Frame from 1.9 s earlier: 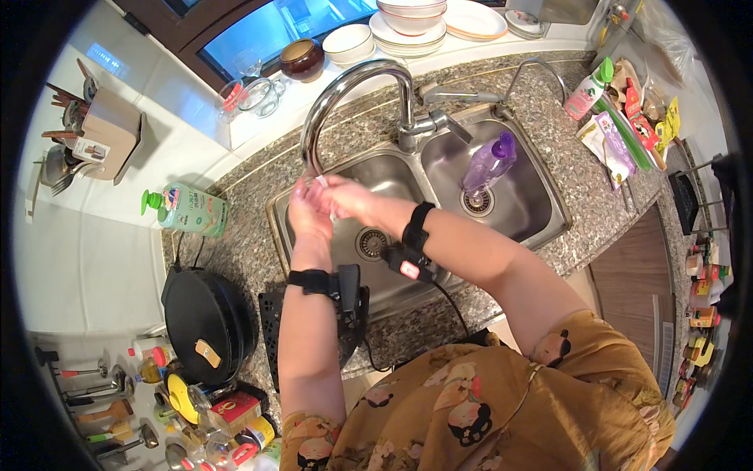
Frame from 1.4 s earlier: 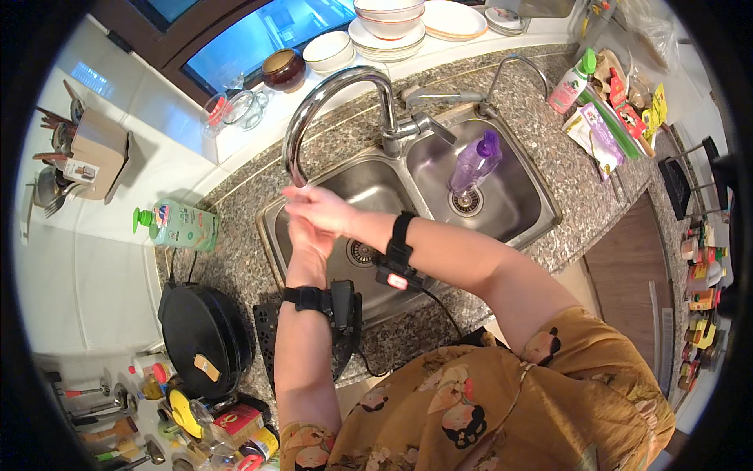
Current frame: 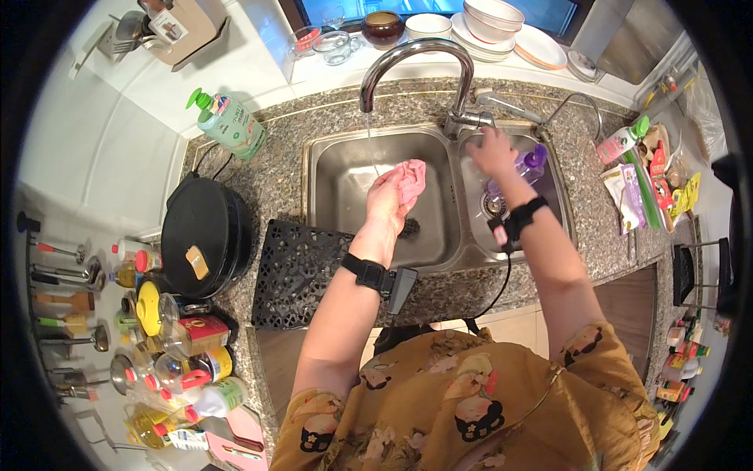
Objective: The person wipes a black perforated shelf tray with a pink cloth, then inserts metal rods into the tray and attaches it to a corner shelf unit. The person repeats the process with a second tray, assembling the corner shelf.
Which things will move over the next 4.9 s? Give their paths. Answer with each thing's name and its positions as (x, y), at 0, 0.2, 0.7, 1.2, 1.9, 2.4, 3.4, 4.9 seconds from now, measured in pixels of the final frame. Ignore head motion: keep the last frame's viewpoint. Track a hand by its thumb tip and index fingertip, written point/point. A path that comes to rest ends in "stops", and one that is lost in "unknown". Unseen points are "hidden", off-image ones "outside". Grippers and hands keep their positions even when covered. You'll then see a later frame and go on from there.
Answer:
pink cloth: (407, 181) (418, 184) (417, 185) (420, 182) (413, 201) (453, 228) (406, 177) (424, 165)
left hand: (400, 166)/(401, 167) (413, 172)/(412, 167) (393, 192)/(393, 184) (438, 209)/(434, 186) (394, 193)/(401, 182) (437, 241)/(457, 197) (413, 196)/(404, 183) (409, 191)/(417, 146)
right hand: (467, 145)/(482, 131) (424, 180)/(421, 169) (433, 159)/(423, 155) (420, 155)/(405, 145) (431, 219)/(425, 211) (440, 221)/(421, 212) (418, 192)/(417, 175) (424, 182)/(425, 179)

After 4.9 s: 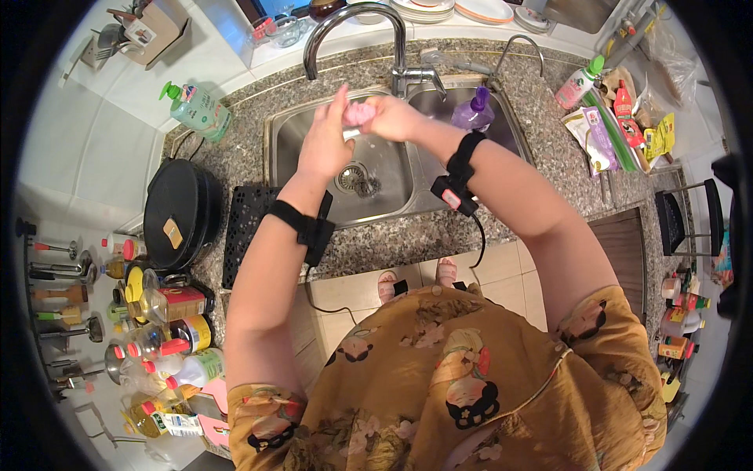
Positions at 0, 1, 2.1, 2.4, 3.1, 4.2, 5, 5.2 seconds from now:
pink cloth: (359, 114) (362, 148) (400, 151) (363, 124) (309, 126) (314, 116) stops
left hand: (348, 139)/(349, 98) (376, 152)/(370, 151) (370, 143)/(370, 138) (283, 163)/(294, 145) (304, 126)/(302, 118) (305, 139)/(289, 112) (282, 111)/(294, 106) (300, 107)/(319, 104)
right hand: (359, 129)/(363, 127) (371, 148)/(371, 137) (406, 132)/(397, 130) (425, 94)/(411, 94) (417, 91)/(426, 89) (317, 92)/(311, 92) (314, 108)/(309, 103) (302, 106)/(301, 105)

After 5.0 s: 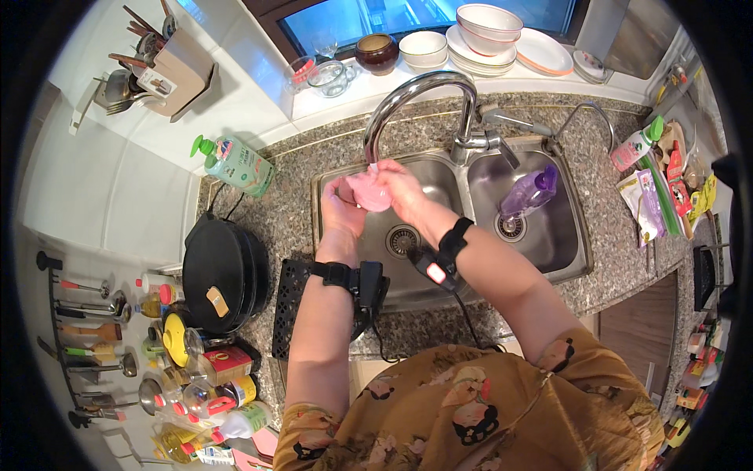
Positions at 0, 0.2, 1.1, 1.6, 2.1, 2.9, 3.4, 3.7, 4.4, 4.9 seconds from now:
pink cloth: (369, 191) (367, 191) (394, 191) (396, 202) (375, 198) (368, 188) (388, 206) (386, 209) (352, 196) (376, 194)
left hand: (333, 179)/(347, 175) (353, 176)/(374, 173) (397, 173)/(392, 169) (386, 160)/(380, 167) (358, 169)/(367, 168) (359, 167)/(371, 167) (377, 170)/(376, 175) (374, 168)/(371, 180) (340, 174)/(358, 170) (360, 173)/(377, 169)
right hand: (370, 180)/(364, 174) (357, 179)/(355, 177) (396, 147)/(371, 170) (384, 149)/(384, 190) (363, 162)/(354, 176) (365, 165)/(360, 167) (381, 154)/(368, 187) (375, 163)/(374, 202) (352, 179)/(346, 177) (365, 169)/(362, 162)

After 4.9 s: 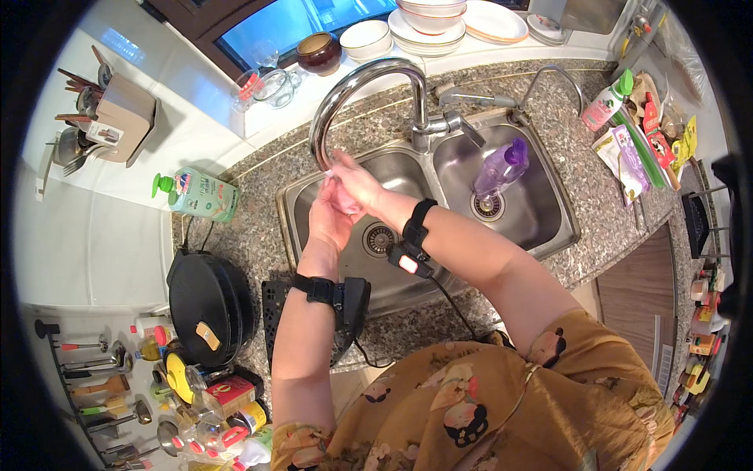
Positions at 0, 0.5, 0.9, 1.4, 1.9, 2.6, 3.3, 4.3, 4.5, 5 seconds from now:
pink cloth: (342, 197) (339, 180) (347, 196) (345, 194) (345, 201) (390, 216) (387, 220) (399, 206) (391, 205) (414, 215)
left hand: (322, 178)/(340, 171) (331, 172)/(334, 167) (337, 172)/(333, 171) (323, 171)/(343, 167) (331, 177)/(341, 185) (390, 201)/(394, 200) (353, 234)/(346, 220) (390, 236)/(360, 205) (386, 218)/(379, 199) (399, 225)/(404, 207)
right hand: (326, 173)/(323, 166) (337, 149)/(318, 170) (334, 162)/(331, 191) (330, 161)/(324, 178) (398, 155)/(403, 136) (399, 195)/(388, 194) (400, 194)/(394, 190) (399, 195)/(387, 179) (404, 208)/(388, 189) (421, 165)/(389, 204)

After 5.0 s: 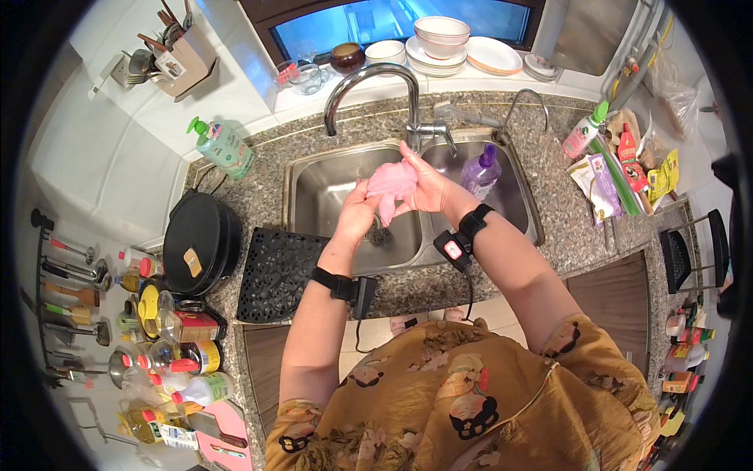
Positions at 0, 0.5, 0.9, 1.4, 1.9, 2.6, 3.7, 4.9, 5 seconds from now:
pink cloth: (392, 185) (403, 188) (381, 185) (376, 170) (392, 206) (375, 186) (375, 199) (464, 218) (480, 220)
left hand: (379, 192)/(386, 180) (374, 205)/(401, 172) (369, 188)/(371, 180) (373, 190)/(372, 160) (369, 188)/(381, 172) (367, 186)/(362, 189) (369, 195)/(368, 187) (470, 189)/(472, 184) (471, 190)/(477, 185)
right hand: (402, 143)/(373, 172) (386, 190)/(386, 191) (377, 209)/(375, 199) (376, 179)/(381, 174) (367, 210)/(386, 202) (369, 192)/(375, 178) (377, 211)/(385, 193) (477, 184)/(454, 182) (482, 186)/(461, 185)

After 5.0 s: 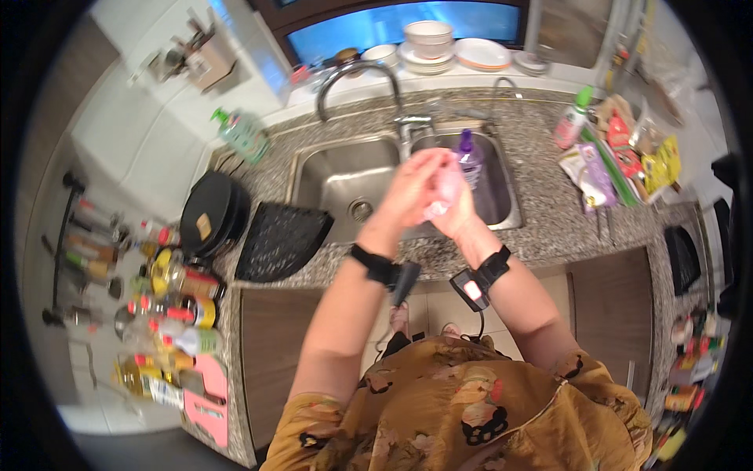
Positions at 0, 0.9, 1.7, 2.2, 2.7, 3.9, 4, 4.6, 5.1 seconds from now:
pink cloth: (445, 188) (371, 213) (386, 205) (382, 213) (428, 201) (390, 236) (363, 238) (448, 205) (321, 209)
black perforated corner shelf tray: (281, 240) (292, 236) (314, 221) (369, 216) (384, 221) (367, 215) (374, 207) (383, 213) (367, 160)
left hand: (428, 155)/(435, 153) (246, 268)/(234, 277) (245, 242)/(264, 237) (328, 249)/(334, 223) (345, 270)/(348, 229) (334, 251)/(333, 226) (335, 243)/(335, 223) (331, 292)/(327, 230) (304, 206)/(314, 184)
right hand: (451, 160)/(430, 160) (374, 190)/(360, 196) (398, 182)/(377, 183) (357, 237)/(356, 212) (412, 193)/(431, 173) (369, 247)/(384, 222) (342, 260)/(356, 230) (458, 188)/(445, 195) (307, 247)/(308, 197)

